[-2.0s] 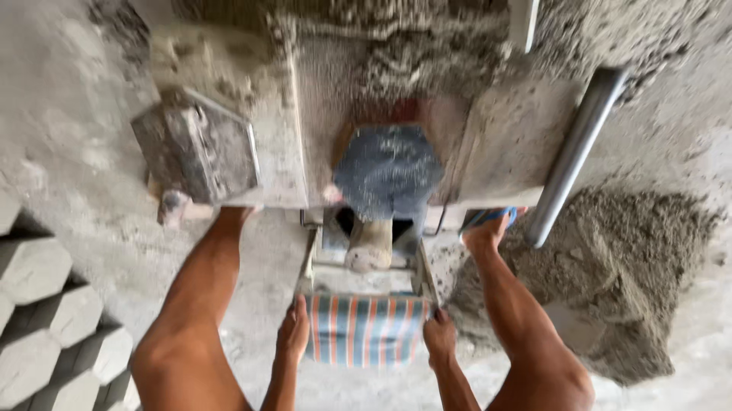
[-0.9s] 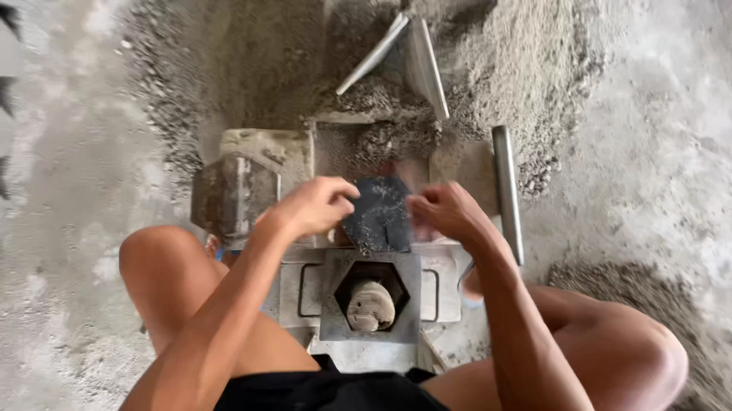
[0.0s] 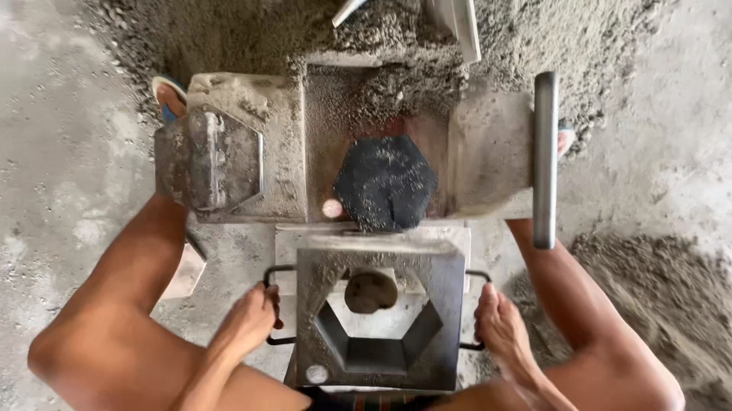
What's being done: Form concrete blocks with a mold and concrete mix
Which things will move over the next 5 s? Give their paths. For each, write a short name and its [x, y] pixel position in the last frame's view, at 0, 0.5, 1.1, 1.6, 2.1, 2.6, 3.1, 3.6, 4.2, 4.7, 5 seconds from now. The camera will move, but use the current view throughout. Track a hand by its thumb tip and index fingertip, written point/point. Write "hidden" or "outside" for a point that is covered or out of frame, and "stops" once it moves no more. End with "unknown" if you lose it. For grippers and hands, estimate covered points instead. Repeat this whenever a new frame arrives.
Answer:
steel mold with hexagonal cavity: [379, 316] [388, 171] [380, 112] [380, 119] stops
rectangular metal trowel: [349, 10] [349, 10] [349, 10] outside outside outside outside outside [322, 8] [328, 24] [337, 65]
rectangular metal trowel: [460, 27] [460, 27] [460, 27] outside outside outside outside [461, 5] outside [391, 64] [402, 57]
left hand: [270, 306]/[278, 313] [265, 161]/[258, 159] [318, 103]/[290, 70] outside outside outside outside [314, 11]/[306, 6] [319, 62]/[311, 50] [313, 90]/[306, 69] [346, 101]/[330, 83]
right hand: [489, 290]/[482, 320] [507, 144]/[490, 166] [488, 96]/[484, 120] outside outside outside outside [466, 39]/[479, 17] [458, 7]/outside [426, 58]/[387, 47] [431, 98]/[418, 47]

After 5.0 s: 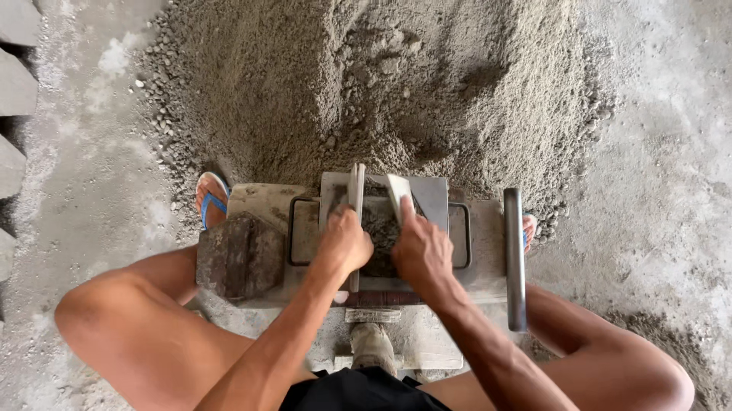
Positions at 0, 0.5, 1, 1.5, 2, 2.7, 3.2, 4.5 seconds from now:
rectangular metal trowel: [356, 211] [391, 200] [318, 158] [359, 198] [379, 182] [340, 115] [357, 114] [357, 114]
rectangular metal trowel: [401, 202] [385, 241] [375, 142] [421, 191] [390, 316] [394, 142] [421, 113] [421, 113]
left hand: [363, 242]/[350, 224] [366, 212]/[377, 201] [326, 195]/[318, 185] [357, 245]/[351, 220] [359, 211]/[365, 194] [325, 129]/[326, 111] [330, 143]/[319, 141] [169, 336]/[161, 330]
right hand: [423, 244]/[413, 206] [414, 243]/[403, 238] [391, 153]/[389, 148] [439, 238]/[427, 202] [427, 292]/[414, 298] [423, 131]/[428, 140] [443, 151]/[455, 139] [129, 356]/[131, 343]

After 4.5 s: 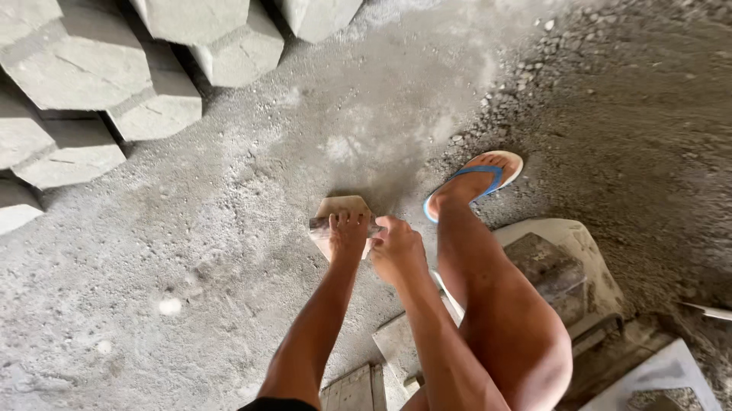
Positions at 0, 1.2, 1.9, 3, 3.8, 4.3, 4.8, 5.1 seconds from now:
steel mold with hexagonal cavity: [658, 390] outside stops
light wooden hexagonal tamper: [344, 228] outside outside outside outside outside outside outside
left hand: [359, 236]/[363, 226] outside outside outside outside outside outside outside
right hand: [371, 250]/[374, 236] outside outside outside outside outside outside outside

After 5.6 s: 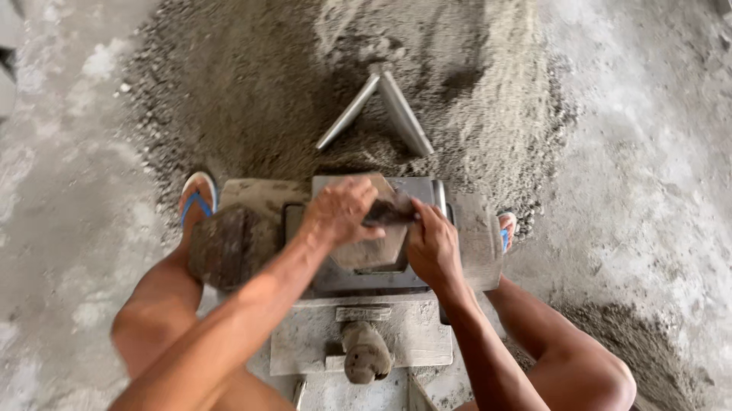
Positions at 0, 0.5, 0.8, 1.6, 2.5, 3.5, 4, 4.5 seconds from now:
light wooden hexagonal tamper: [368, 219] [38, 365] [132, 403] [195, 351] stops
wide flat steel trowel: hidden hidden hidden hidden outside outside [473, 410] [497, 410]
left hand: [377, 241]/[366, 204] [68, 355]/[35, 340] [161, 393]/[130, 386] [358, 220]/[329, 187] [689, 329]/[684, 325] outside outside outside
right hand: [416, 227]/[406, 205] [23, 377]/[43, 319] [104, 402]/[111, 369] [376, 206]/[391, 175] [667, 388]/[678, 394] outside outside outside

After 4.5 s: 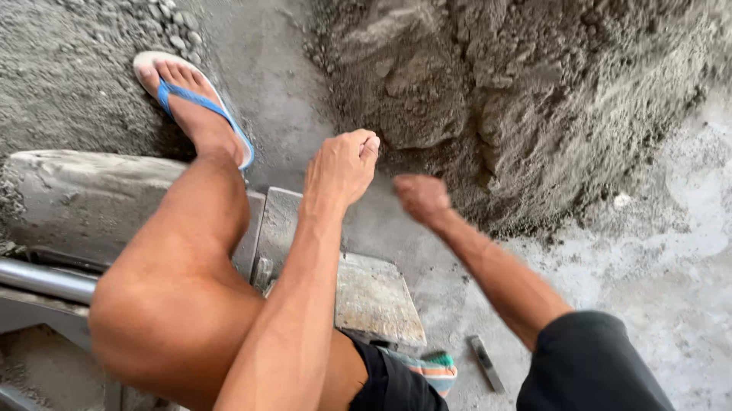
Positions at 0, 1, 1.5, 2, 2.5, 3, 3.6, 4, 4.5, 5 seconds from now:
wide flat steel trowel: [383, 205] [433, 219] [484, 173] outside outside outside outside outside outside outside
left hand: [373, 149]/[378, 151] [451, 166]/[450, 168] [463, 145]/[462, 136] outside outside outside outside outside outside outside
right hand: [400, 195]/[403, 200] [424, 221]/[422, 222] [477, 195]/[492, 198] [214, 85]/[230, 64] outside outside outside outside outside outside

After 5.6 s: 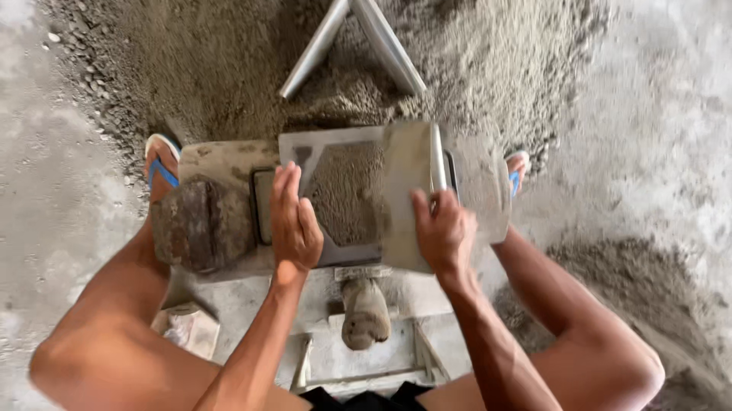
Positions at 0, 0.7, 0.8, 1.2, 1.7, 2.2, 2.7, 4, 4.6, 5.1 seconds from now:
steel pipe: [439, 183] [439, 183] [439, 183] [439, 183] [439, 183] [439, 183] [439, 183] [444, 227] [461, 252] [385, 263]
wide flat steel trowel: [412, 198] outside outside hidden hidden hidden hidden hidden hidden hidden
dark metal hexagonal press plate: [204, 225] [204, 225] [204, 225] [204, 225] [193, 240] [149, 203] [366, 206] [367, 218] [369, 203] [357, 224]
left hand: [308, 215]/[305, 181] outside outside [585, 253]/[571, 252] [210, 256]/[164, 252] [167, 235]/[130, 219] [355, 231]/[365, 200] [375, 235]/[371, 194] [402, 233]/[391, 175] [354, 289]/[309, 208]
right hand: [424, 207]/[443, 219] outside outside [603, 246]/[604, 257] [194, 235]/[165, 229] [181, 213]/[148, 196] [383, 229]/[379, 199] [418, 221]/[436, 189] [473, 248]/[462, 238] [360, 240]/[359, 266]

